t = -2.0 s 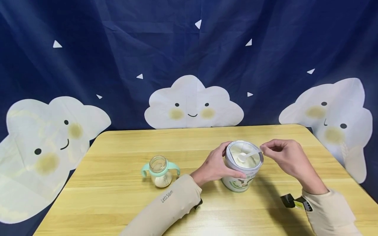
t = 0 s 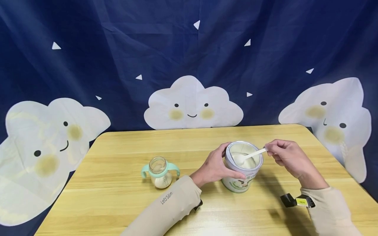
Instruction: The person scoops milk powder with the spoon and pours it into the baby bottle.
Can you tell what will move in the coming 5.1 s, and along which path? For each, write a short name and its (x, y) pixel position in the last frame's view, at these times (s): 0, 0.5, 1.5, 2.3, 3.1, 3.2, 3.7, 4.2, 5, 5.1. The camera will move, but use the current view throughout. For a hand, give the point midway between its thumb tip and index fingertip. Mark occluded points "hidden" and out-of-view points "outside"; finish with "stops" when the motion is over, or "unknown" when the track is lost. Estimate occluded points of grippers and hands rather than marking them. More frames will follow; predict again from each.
white plastic measuring spoon: (253, 155) (253, 154) (255, 149) (252, 145) (244, 143) (243, 142) (236, 141) (228, 141) (212, 142) (210, 142)
left hand: (241, 160) (241, 160) (234, 158) (217, 153) (206, 149) (205, 149) (197, 146) (184, 144) (167, 146) (165, 146)
right hand: (265, 149) (267, 148) (270, 144) (269, 139) (261, 137) (260, 137) (255, 136) (245, 137) (227, 137) (225, 137)

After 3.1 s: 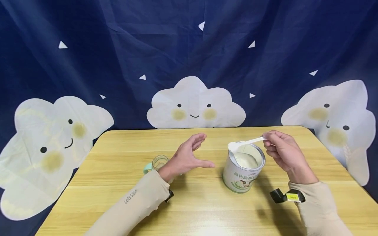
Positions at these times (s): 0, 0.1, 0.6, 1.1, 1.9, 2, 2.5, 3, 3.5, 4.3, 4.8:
white plastic measuring spoon: (247, 143) (246, 142) (239, 141) (231, 141) (215, 142) (213, 142) (203, 142) (195, 143) (188, 146) (177, 149) (172, 155)
left hand: (209, 149) (208, 149) (200, 146) (187, 144) (170, 145) (169, 146) (162, 149) (159, 156) (161, 162) (163, 166) (164, 167)
right hand: (264, 138) (263, 138) (257, 137) (248, 137) (230, 137) (228, 137) (220, 137) (210, 138) (202, 140) (190, 144) (184, 149)

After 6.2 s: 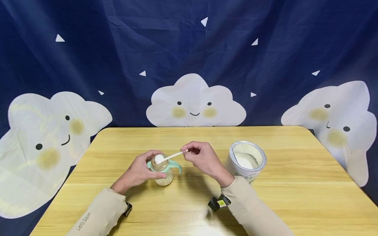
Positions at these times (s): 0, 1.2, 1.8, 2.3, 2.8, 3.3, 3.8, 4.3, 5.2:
white plastic measuring spoon: (171, 156) (176, 151) (188, 147) (200, 144) (211, 142) (225, 140) (235, 140) (243, 141) (254, 143)
left hand: (164, 167) (163, 166) (163, 165) (165, 159) (172, 156) (179, 153) (186, 154) (195, 156) (214, 158)
right hand: (181, 155) (190, 148) (203, 143) (215, 141) (227, 139) (242, 137) (253, 138) (261, 139) (274, 142)

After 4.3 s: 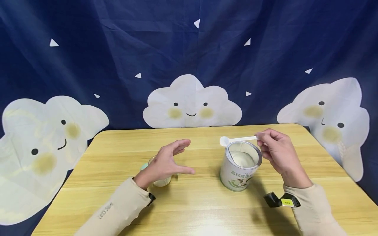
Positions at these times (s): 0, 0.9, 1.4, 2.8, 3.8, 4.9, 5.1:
white plastic measuring spoon: (239, 140) (250, 142) (252, 147) (249, 152) (240, 161) (250, 156) (250, 156)
left hand: (192, 156) (210, 158) (223, 158) (239, 160) stops
right hand: (256, 137) (269, 139) (270, 142) (260, 149) (243, 160) (259, 150) (260, 149)

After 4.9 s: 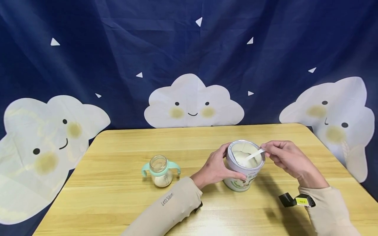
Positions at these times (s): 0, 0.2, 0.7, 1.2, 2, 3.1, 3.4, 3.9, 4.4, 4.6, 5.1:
white plastic measuring spoon: (252, 156) (252, 156) (254, 152) (255, 151) (257, 149) (257, 146) (256, 145) (253, 145) (248, 143) (247, 143) (242, 143)
left hand: (241, 160) (241, 160) (241, 161) (241, 161) (242, 160) (224, 157) (220, 155) (211, 153) (208, 151) unknown
right hand: (262, 150) (262, 149) (269, 146) (269, 146) (273, 144) (274, 141) (273, 140) (271, 140) (265, 138) (264, 139) (258, 138)

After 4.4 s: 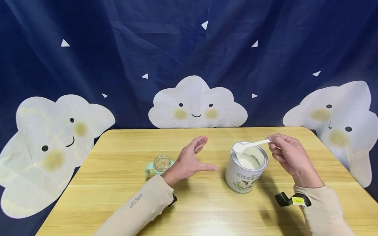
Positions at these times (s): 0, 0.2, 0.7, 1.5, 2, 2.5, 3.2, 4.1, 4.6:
white plastic measuring spoon: (252, 144) (250, 144) (245, 144) (240, 144) (234, 143) (228, 143) (216, 143) (204, 143) (197, 144)
right hand: (269, 140) (267, 140) (262, 139) (256, 138) (251, 137) (244, 137) (232, 136) (220, 137) (212, 138)

